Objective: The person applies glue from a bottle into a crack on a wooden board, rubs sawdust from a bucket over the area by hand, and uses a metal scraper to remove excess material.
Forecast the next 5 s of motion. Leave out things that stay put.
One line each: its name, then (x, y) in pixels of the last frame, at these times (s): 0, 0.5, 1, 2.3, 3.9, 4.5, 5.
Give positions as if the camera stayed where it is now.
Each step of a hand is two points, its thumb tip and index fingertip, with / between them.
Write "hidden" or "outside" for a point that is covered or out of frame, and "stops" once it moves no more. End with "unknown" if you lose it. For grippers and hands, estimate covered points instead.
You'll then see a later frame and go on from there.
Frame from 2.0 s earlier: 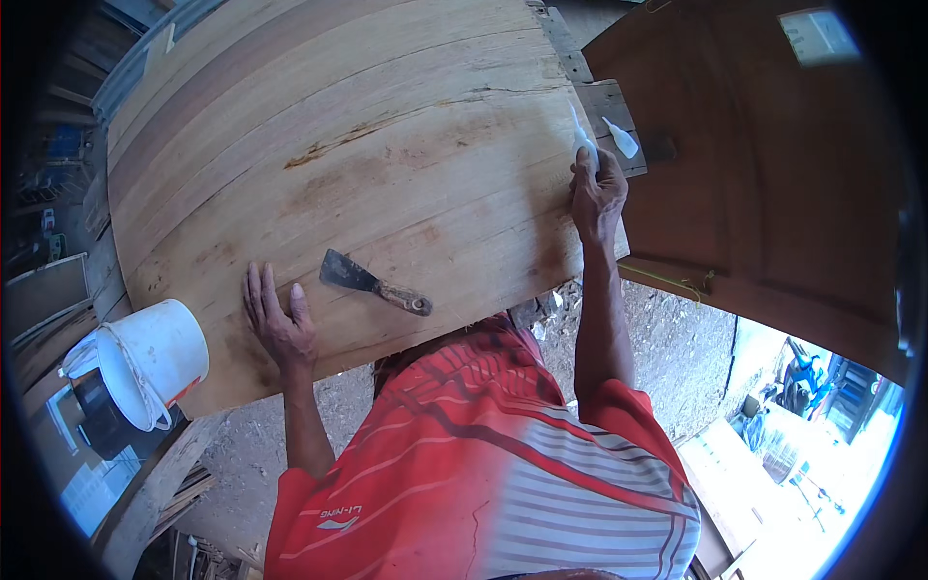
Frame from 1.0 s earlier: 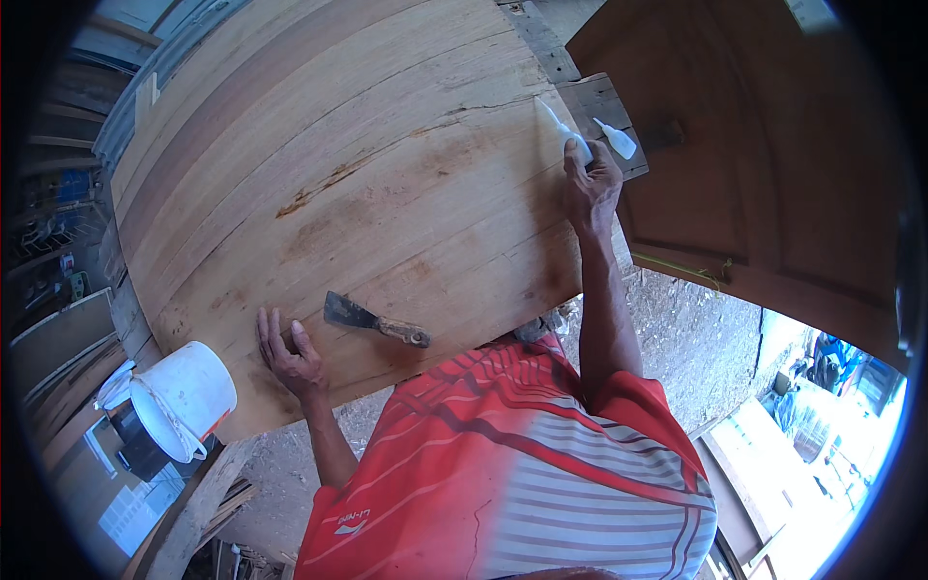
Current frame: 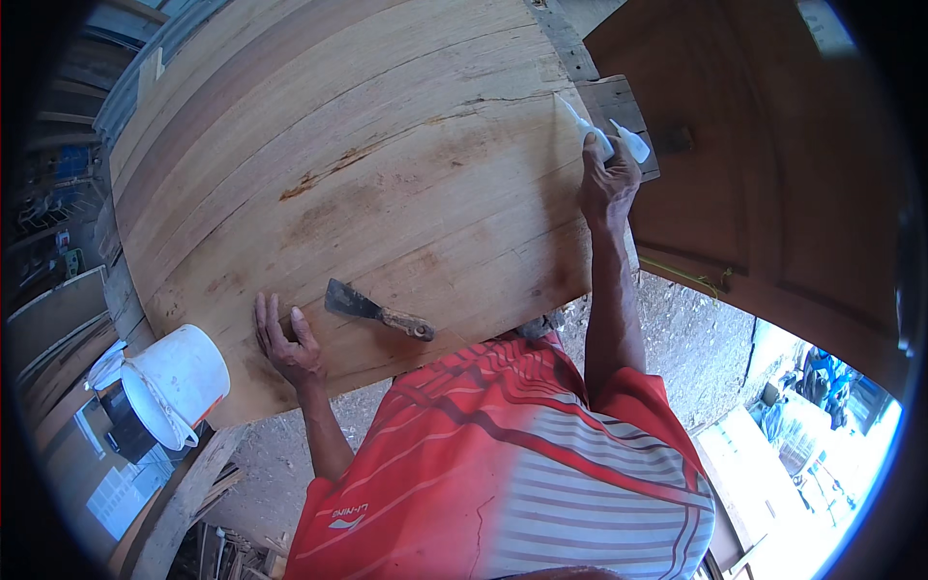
small white glue bottle: (594, 138) (598, 138) (597, 138) (562, 143) (590, 139) (603, 135) (607, 133)
right hand: (589, 135)/(589, 141) (591, 133)/(591, 141) (590, 135)/(590, 139) (554, 141)/(555, 142) (583, 136)/(582, 142) (600, 131)/(599, 134) (603, 129)/(604, 126)

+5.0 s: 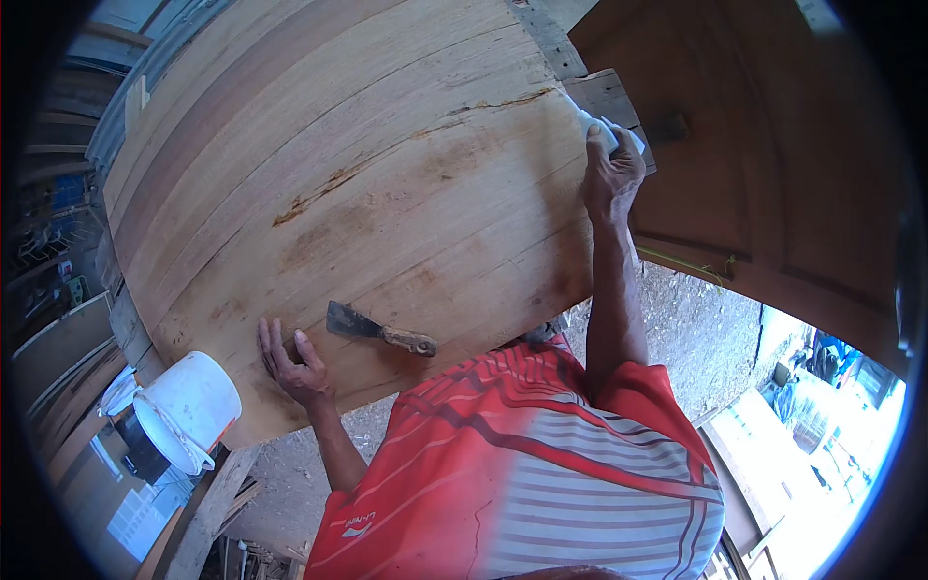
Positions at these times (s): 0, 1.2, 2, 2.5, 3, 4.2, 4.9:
small white glue bottle: (599, 132) (597, 126) (596, 123) (517, 165) (508, 166) (388, 245) (385, 248)
right hand: (595, 128)/(596, 125) (592, 121)/(592, 125) (596, 125)/(591, 130) (511, 166)/(514, 163) (503, 166)/(508, 166) (402, 250)/(402, 235) (398, 255)/(404, 218)

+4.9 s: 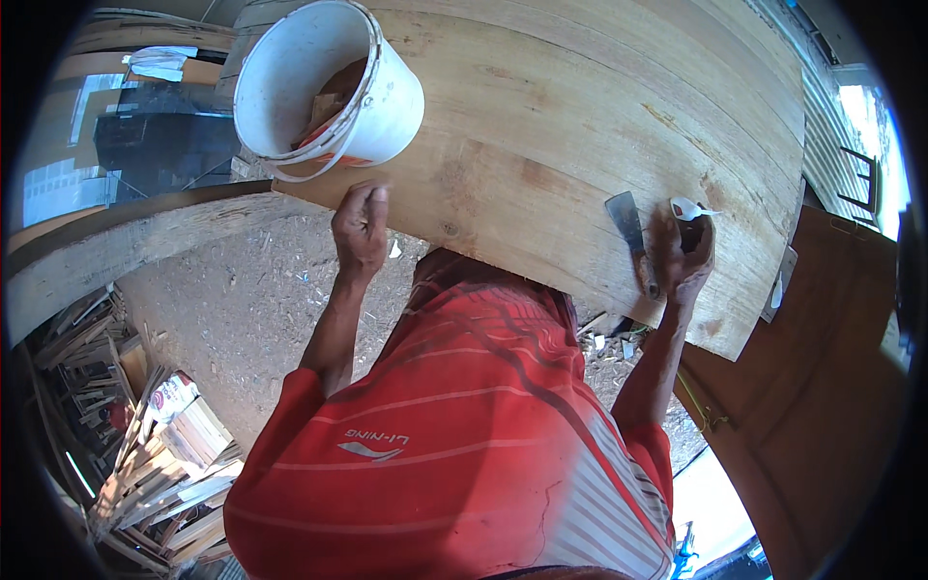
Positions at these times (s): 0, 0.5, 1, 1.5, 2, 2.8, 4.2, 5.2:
white plastic bucket: (328, 90) (322, 109) (278, 141) (207, 135) (221, 53) (240, 46) stops
left hand: (380, 191)/(385, 182) (227, 135)/(248, 109) (214, 158)/(204, 112) (169, 170)/(150, 141) (184, 85)/(161, 67) (202, 94)/(182, 73) (252, 101)/(244, 103) (248, 95)/(259, 105)
right hand: (672, 217)/(695, 205) (688, 240)/(700, 239) (534, 178)/(547, 174) (452, 140)/(461, 126) (339, 60)/(340, 43) (250, 52)/(252, 46) (568, 31)/(573, 30) (590, 46)/(586, 45)

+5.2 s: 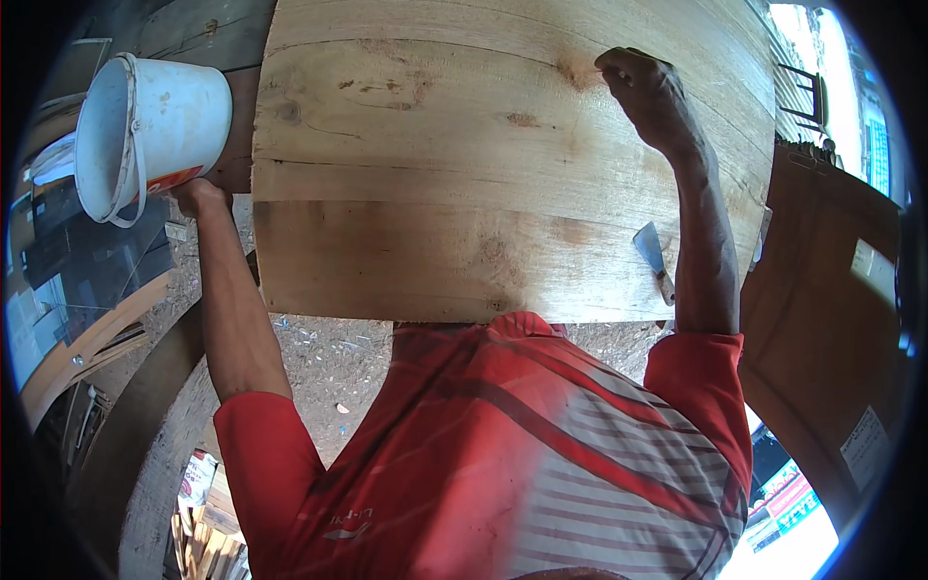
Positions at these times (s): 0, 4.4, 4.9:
right hand: (610, 71)/(602, 65) (556, 122)/(620, 104) (566, 56)/(601, 39)

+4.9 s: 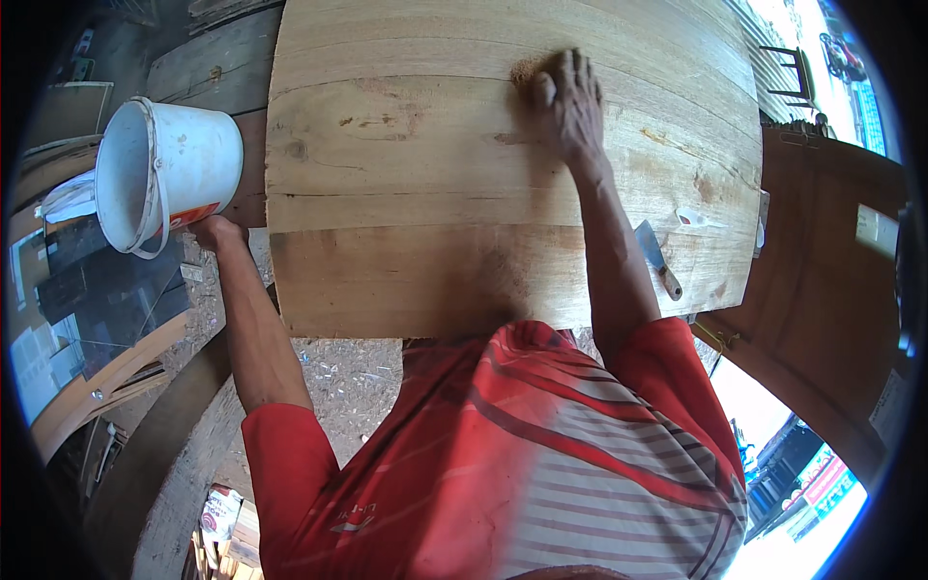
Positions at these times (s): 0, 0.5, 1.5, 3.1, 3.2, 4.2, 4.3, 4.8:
right hand: (539, 73)/(571, 51) (489, 108)/(551, 75) (470, 129)/(514, 76) (482, 143)/(545, 101) (462, 140)/(527, 94) (400, 110)/(461, 54) (413, 109)/(480, 59) (390, 124)/(447, 65)

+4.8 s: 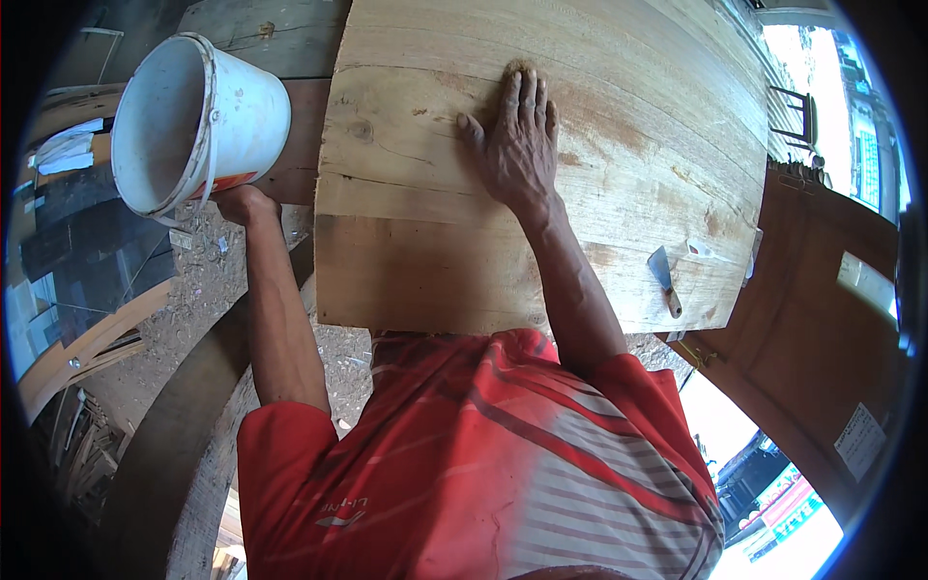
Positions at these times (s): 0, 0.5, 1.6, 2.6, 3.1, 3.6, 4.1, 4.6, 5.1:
left hand: (203, 188)/(227, 175) (214, 181)/(229, 176) (212, 177)/(232, 171) stops
right hand: (461, 118)/(523, 74) (469, 84)/(519, 49) unknown

